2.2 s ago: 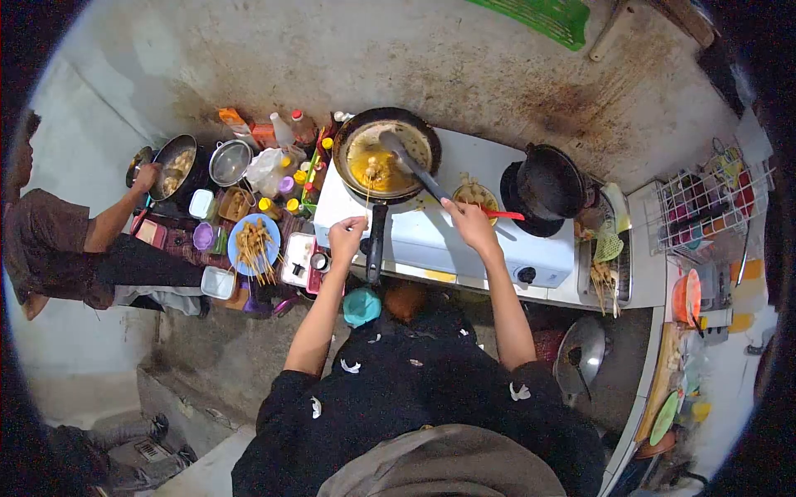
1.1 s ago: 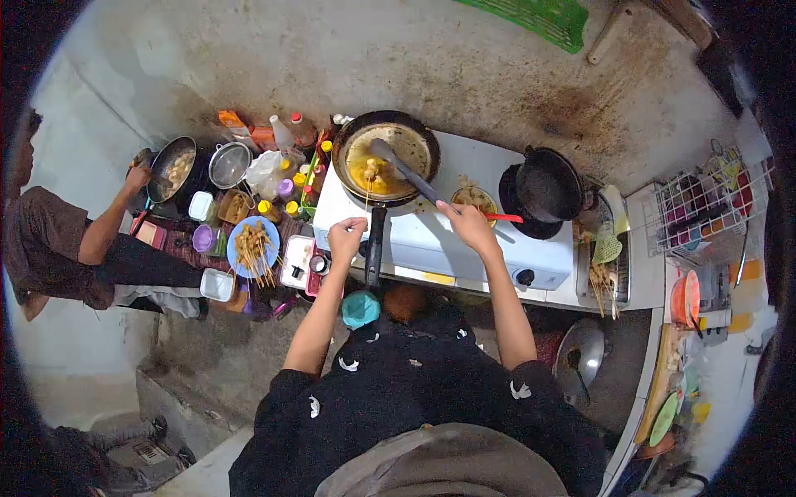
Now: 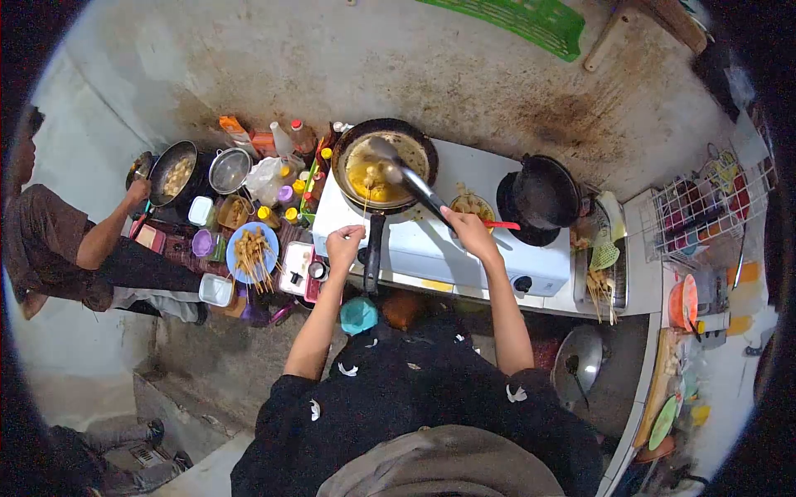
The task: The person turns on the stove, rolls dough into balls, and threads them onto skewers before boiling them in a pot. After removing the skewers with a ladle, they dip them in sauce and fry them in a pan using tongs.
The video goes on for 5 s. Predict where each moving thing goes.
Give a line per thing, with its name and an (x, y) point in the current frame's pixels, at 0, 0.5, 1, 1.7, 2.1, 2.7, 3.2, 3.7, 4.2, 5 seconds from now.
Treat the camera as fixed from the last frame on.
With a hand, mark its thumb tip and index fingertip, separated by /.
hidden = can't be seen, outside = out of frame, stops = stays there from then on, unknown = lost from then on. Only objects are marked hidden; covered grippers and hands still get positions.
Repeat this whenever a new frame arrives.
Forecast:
black and steel tongs: (417, 185) (416, 190) (425, 185) (433, 185) (452, 185) (462, 172) (461, 177) (442, 196) (422, 185) (418, 187)
left hand: (362, 228)/(361, 228) (362, 229)/(361, 228) (352, 243)/(362, 249) (358, 248)/(356, 243) (386, 253)/(379, 260) (381, 245)/(375, 254) (377, 245)/(370, 254) (382, 253)/(376, 261) (385, 257)/(379, 262) (383, 261)/(378, 256)
right hand: (444, 209)/(452, 229) (443, 211)/(453, 230) (446, 214)/(447, 226) (453, 214)/(452, 231) (476, 222)/(464, 239) (487, 211)/(479, 233) (485, 216)/(476, 238) (465, 227)/(463, 236) (443, 207)/(451, 215) (448, 206)/(457, 227)

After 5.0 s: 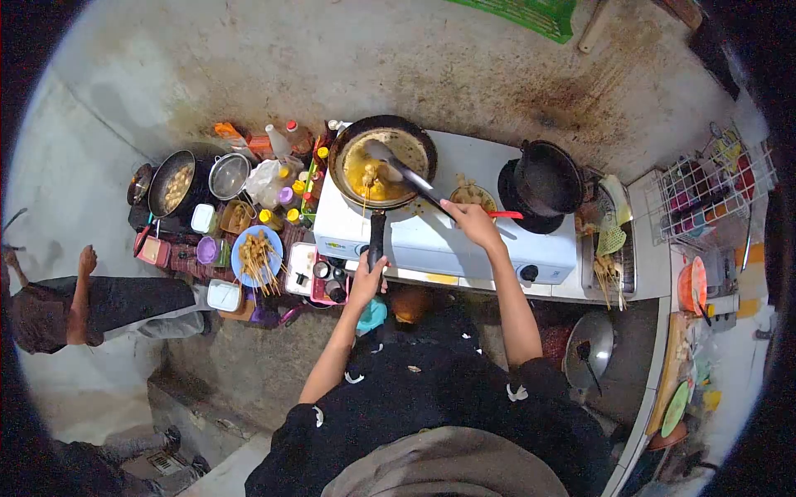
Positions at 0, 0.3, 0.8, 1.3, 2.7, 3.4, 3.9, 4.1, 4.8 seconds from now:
left hand: (384, 258)/(380, 253) (355, 238)/(351, 232) (363, 234)/(358, 228) (366, 236)/(362, 232) (377, 252)/(366, 232) (382, 269)/(359, 244) (376, 269)/(378, 263) stops

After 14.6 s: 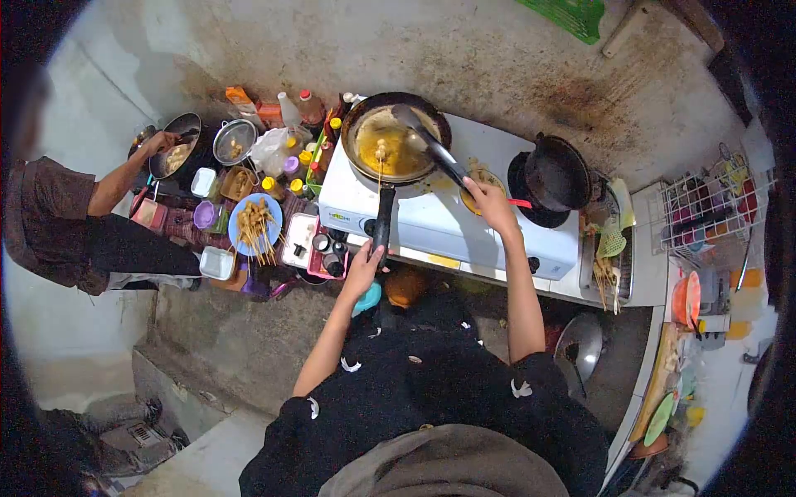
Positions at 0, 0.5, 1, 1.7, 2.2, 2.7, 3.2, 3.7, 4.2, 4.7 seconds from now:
black and steel tongs: (442, 153) (438, 155) (437, 157) (433, 165) (433, 162) (438, 160) (531, 160) (658, 295) (637, 290) (673, 317)
left hand: (382, 247)/(382, 241) (381, 246)/(384, 241) (383, 246)/(384, 240) (382, 246)/(385, 242) (383, 246)/(386, 242) (385, 245)/(371, 233) (469, 273)/(470, 256) (568, 356)/(576, 339) (605, 367)/(610, 353) (665, 348)/(663, 350)
right hand: (464, 181)/(467, 193) (463, 181)/(465, 195) (462, 183)/(465, 198) (459, 188)/(462, 202) (462, 186)/(465, 204) (460, 194)/(476, 186) (536, 206)/(540, 193) (640, 316)/(648, 316) (624, 306)/(633, 302) (664, 351)/(664, 346)

